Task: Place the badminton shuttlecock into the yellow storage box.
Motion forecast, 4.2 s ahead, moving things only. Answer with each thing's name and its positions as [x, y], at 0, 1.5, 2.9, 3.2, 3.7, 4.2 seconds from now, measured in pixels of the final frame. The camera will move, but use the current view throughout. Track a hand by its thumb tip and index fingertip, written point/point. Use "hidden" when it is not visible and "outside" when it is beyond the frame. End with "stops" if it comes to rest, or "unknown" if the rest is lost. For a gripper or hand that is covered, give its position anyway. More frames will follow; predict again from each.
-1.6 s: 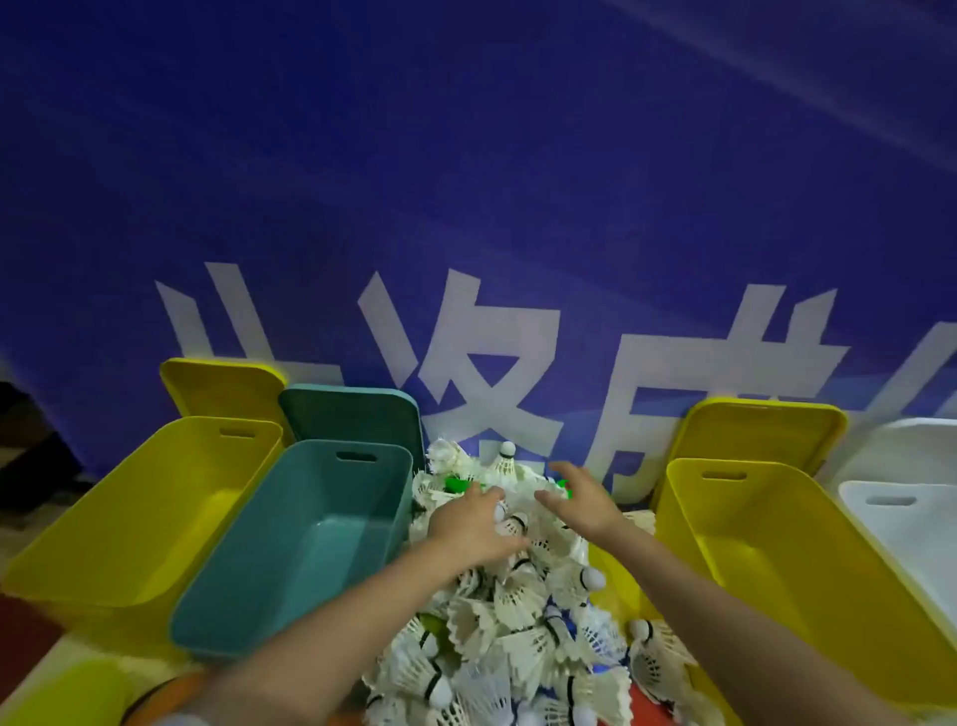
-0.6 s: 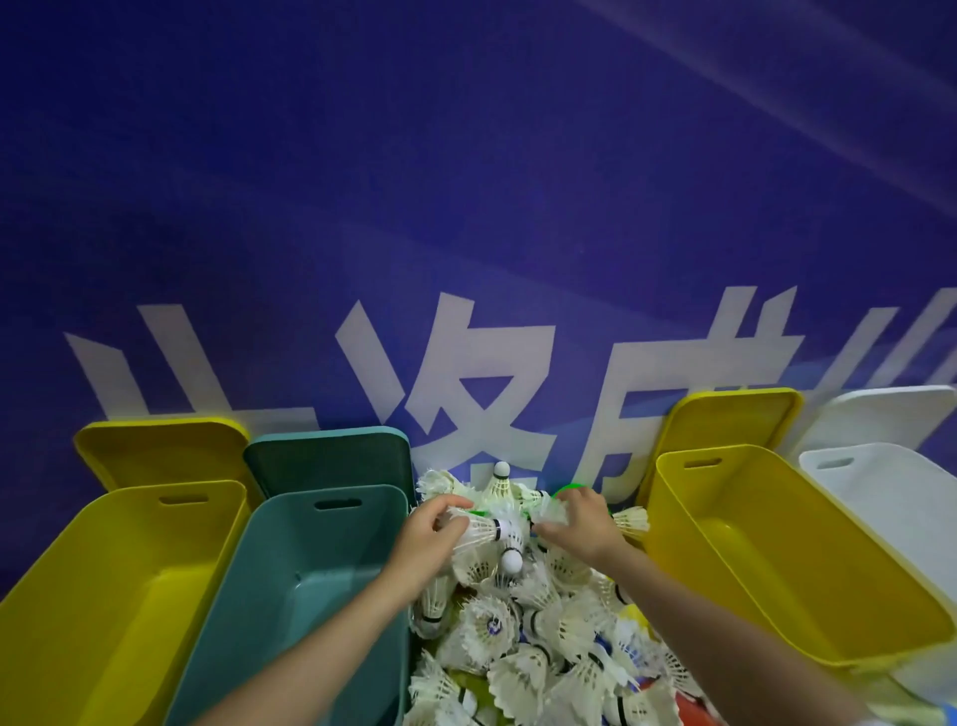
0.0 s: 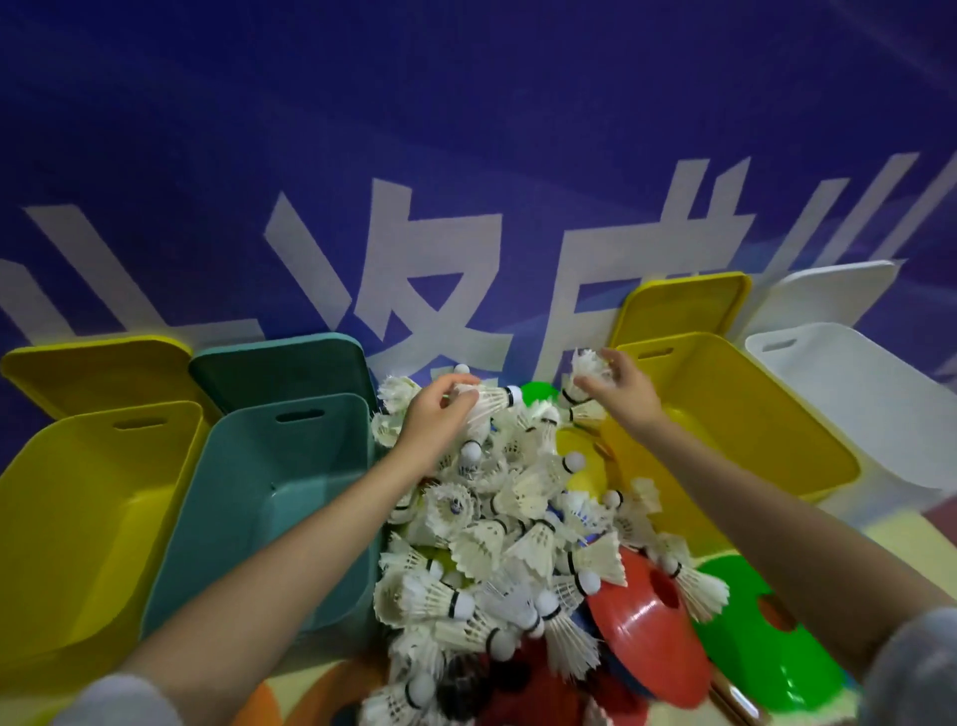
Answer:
white shuttlecock: [487, 400] [652, 444] [679, 470] stops
white shuttlecock: [586, 374] [698, 449] [690, 450] stops
white shuttlecock: hidden hidden [597, 653] [589, 660] [577, 660] [582, 649]
white shuttlecock: hidden hidden [651, 725] outside [646, 725] outside
left hand: [471, 393]/[480, 383] [677, 397]/[669, 388] [585, 635]/[592, 622] [585, 676]/[589, 653] [547, 706]/[586, 646] [560, 654]/[596, 620]
right hand: [575, 378]/[598, 354] [694, 445]/[698, 447] [669, 717]/[647, 706] [686, 725]/[670, 711] outside/[660, 722] outside

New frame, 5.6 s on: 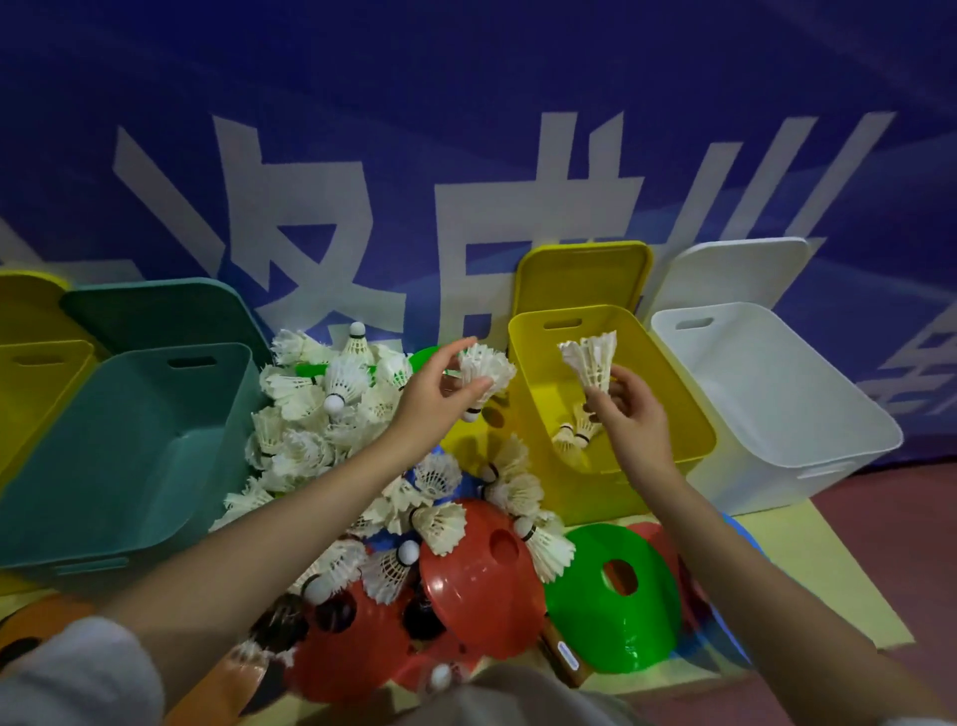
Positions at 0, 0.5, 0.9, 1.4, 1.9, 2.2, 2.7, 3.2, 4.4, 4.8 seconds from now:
white shuttlecock: [484, 373] [576, 371] [564, 389] [551, 398] stops
white shuttlecock: [591, 364] [635, 380] [608, 375] [588, 403] [604, 403] stops
white shuttlecock: hidden hidden hidden hidden hidden [336, 560] [320, 563] [329, 565] [373, 465] [497, 373]
white shuttlecock: hidden hidden hidden hidden [443, 665] [443, 665] [427, 681] [432, 689] [495, 448] [620, 370]
left hand: [486, 378]/[477, 339] [588, 366]/[571, 344] [575, 386]/[552, 371] [565, 342]/[568, 330] [445, 399]/[461, 382] [358, 476]/[371, 457] [312, 587]/[327, 563] [314, 595]/[332, 559] [359, 453]/[354, 429] [477, 359]/[486, 338]
right hand: [589, 389]/[597, 368] [637, 395]/[639, 387] [610, 387]/[611, 384] [598, 406]/[597, 411] [527, 357]/[516, 346] [420, 490]/[404, 484] [414, 653]/[395, 643] [448, 724]/[422, 701] [501, 446]/[501, 437] [638, 364]/[637, 361]

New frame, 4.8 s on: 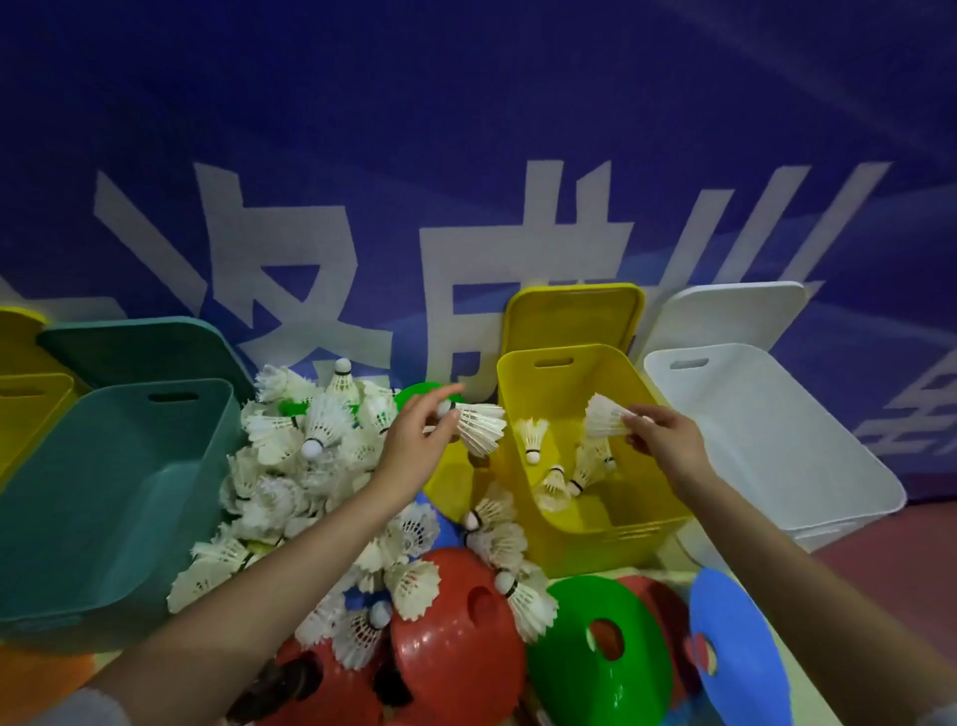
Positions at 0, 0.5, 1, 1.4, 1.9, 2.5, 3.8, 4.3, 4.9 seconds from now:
white shuttlecock: [476, 427] [559, 397] [549, 412] [543, 421] [546, 422] hidden hidden hidden hidden
white shuttlecock: [609, 418] [576, 406] [576, 433] [581, 430] [568, 432] hidden hidden hidden hidden
white shuttlecock: hidden hidden hidden hidden hidden [287, 504] [344, 432] [514, 426] [545, 408]
white shuttlecock: hidden hidden hidden hidden hidden [384, 540] [501, 420] [620, 435] [580, 449]
left hand: [456, 410]/[466, 388] [553, 405]/[551, 386] [546, 413]/[527, 401] [553, 422]/[538, 414] [501, 389]/[506, 371] [291, 503]/[304, 483] [352, 429]/[346, 401] [524, 420]/[511, 400] [552, 400]/[538, 385]
right hand: [626, 414]/[626, 409] [589, 412]/[585, 408] [582, 437]/[587, 433] [588, 427]/[595, 418] [570, 390]/[563, 379] [361, 548]/[395, 483] [481, 422]/[508, 398] [615, 435]/[637, 419] [582, 455]/[585, 438]

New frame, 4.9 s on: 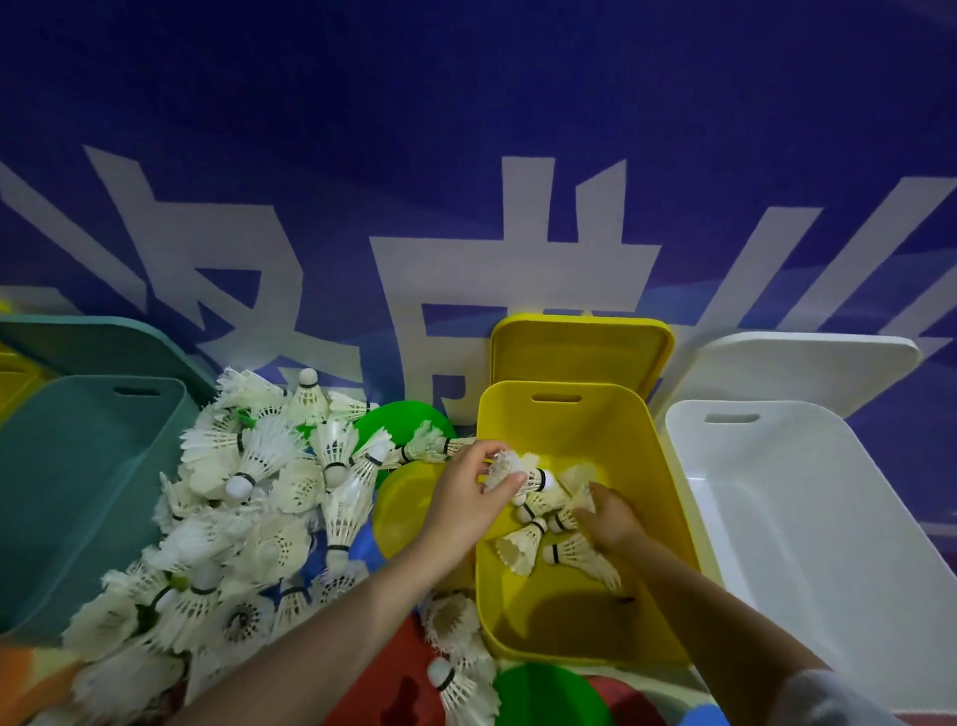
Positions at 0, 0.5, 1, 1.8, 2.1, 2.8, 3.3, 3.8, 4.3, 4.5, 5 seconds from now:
white shuttlecock: [516, 473] [548, 472] [545, 467] [524, 473] [524, 473] [524, 473] [524, 473] [524, 473] [524, 473] [524, 473] hidden
white shuttlecock: [580, 497] [579, 502] [583, 475] stops
white shuttlecock: hidden hidden hidden [265, 552] [276, 562] [249, 511] [320, 500] [450, 503] [442, 488] [479, 473] [563, 448]
white shuttlecock: [331, 595] [331, 595] [331, 595] [331, 595] [336, 591] [344, 582] [428, 552] [581, 550] [553, 569] [566, 576] [566, 576]
left hand: [521, 468]/[511, 443] [559, 461]/[544, 437] [560, 460]/[562, 448] [282, 544]/[294, 497] [283, 597]/[311, 517] [264, 533]/[274, 466] [337, 510]/[339, 450] [469, 509]/[458, 451] [455, 488]/[438, 447] [494, 472]/[472, 428] [570, 441]/[541, 435]
right hand: [575, 512]/[586, 488] [576, 514]/[588, 494] [582, 477]/[595, 468] [346, 542]/[366, 511] [308, 599]/[364, 549] [321, 582]/[366, 557] [421, 551]/[466, 517] [586, 556]/[613, 534] [545, 594]/[554, 545] [555, 514]/[566, 484] [657, 467]/[670, 434]

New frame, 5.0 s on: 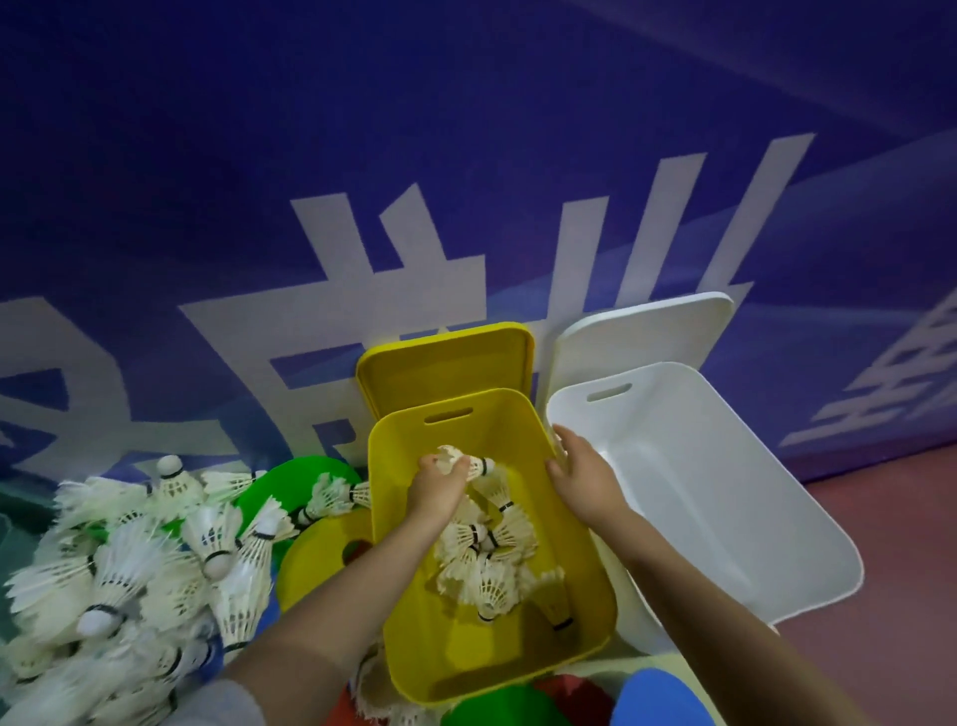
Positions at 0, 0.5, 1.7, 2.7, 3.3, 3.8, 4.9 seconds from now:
white shuttlecock: [462, 464] [456, 476] [449, 485] [449, 485] [449, 485] [449, 485] hidden
white shuttlecock: hidden hidden [66, 600] [41, 586] [212, 612] [334, 563] [452, 492]
white shuttlecock: [239, 611] [239, 611] [241, 594] [276, 584] [501, 522] [442, 610] [459, 631]
left hand: [466, 455]/[440, 456] [465, 482]/[429, 478] [54, 621]/[59, 576] [53, 606]/[33, 530] [224, 635]/[202, 545] [359, 578]/[314, 513] [457, 507]/[413, 470]
right hand: [548, 458]/[555, 423] [548, 455]/[554, 427] [202, 633]/[265, 576] [254, 615]/[276, 570] [487, 552]/[513, 518] [444, 625]/[441, 583] [562, 461]/[559, 432]

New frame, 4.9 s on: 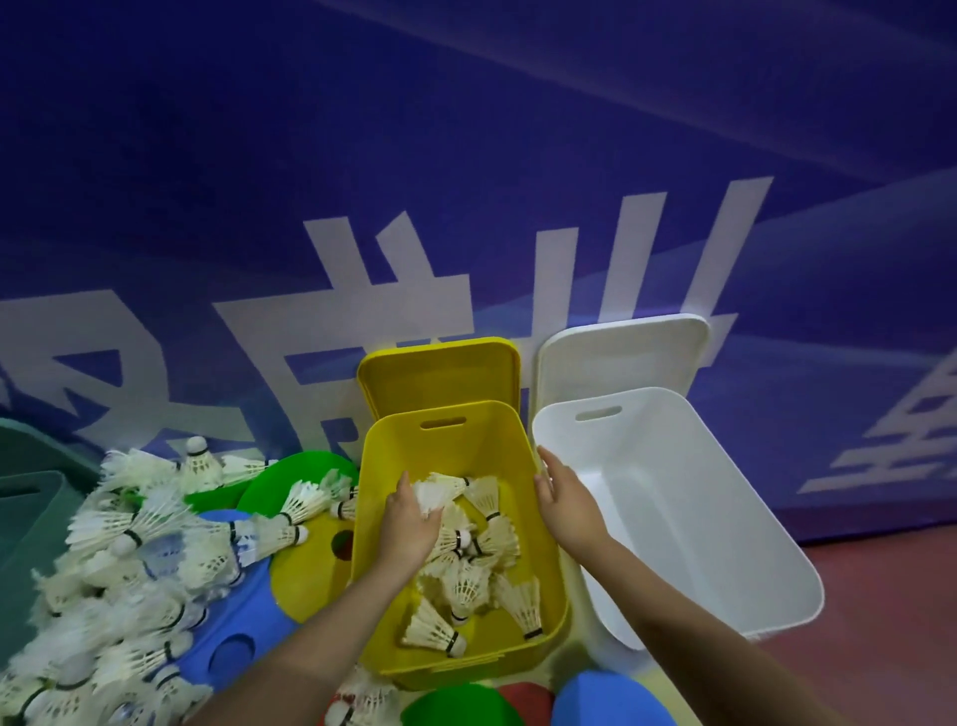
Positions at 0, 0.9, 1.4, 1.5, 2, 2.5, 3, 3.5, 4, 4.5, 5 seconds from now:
white shuttlecock: [274, 536] [274, 536] [274, 536] [274, 536] [240, 544] [269, 543] [218, 522] [329, 524] [297, 544] [380, 505] [471, 495]
white shuttlecock: hidden hidden hidden hidden [247, 522] [245, 508] [209, 521] [412, 507] [394, 555] [386, 571] hidden
left hand: [438, 506]/[402, 469] [434, 486]/[428, 460] [202, 585]/[206, 552] [168, 598]/[162, 565] [200, 575]/[198, 521] [222, 572]/[230, 518] [184, 538]/[180, 491] [312, 542]/[299, 495] [289, 552]/[268, 512] [376, 514]/[359, 477] [476, 485]/[462, 465]
right hand: [536, 470]/[539, 444] [539, 469]/[545, 444] [338, 529]/[330, 501] [300, 547]/[292, 522] [282, 542]/[292, 503] [263, 548]/[269, 501] [266, 493]/[284, 465] [436, 481]/[448, 489] [405, 562]/[421, 550] [529, 452]/[539, 424] [540, 478]/[542, 454]

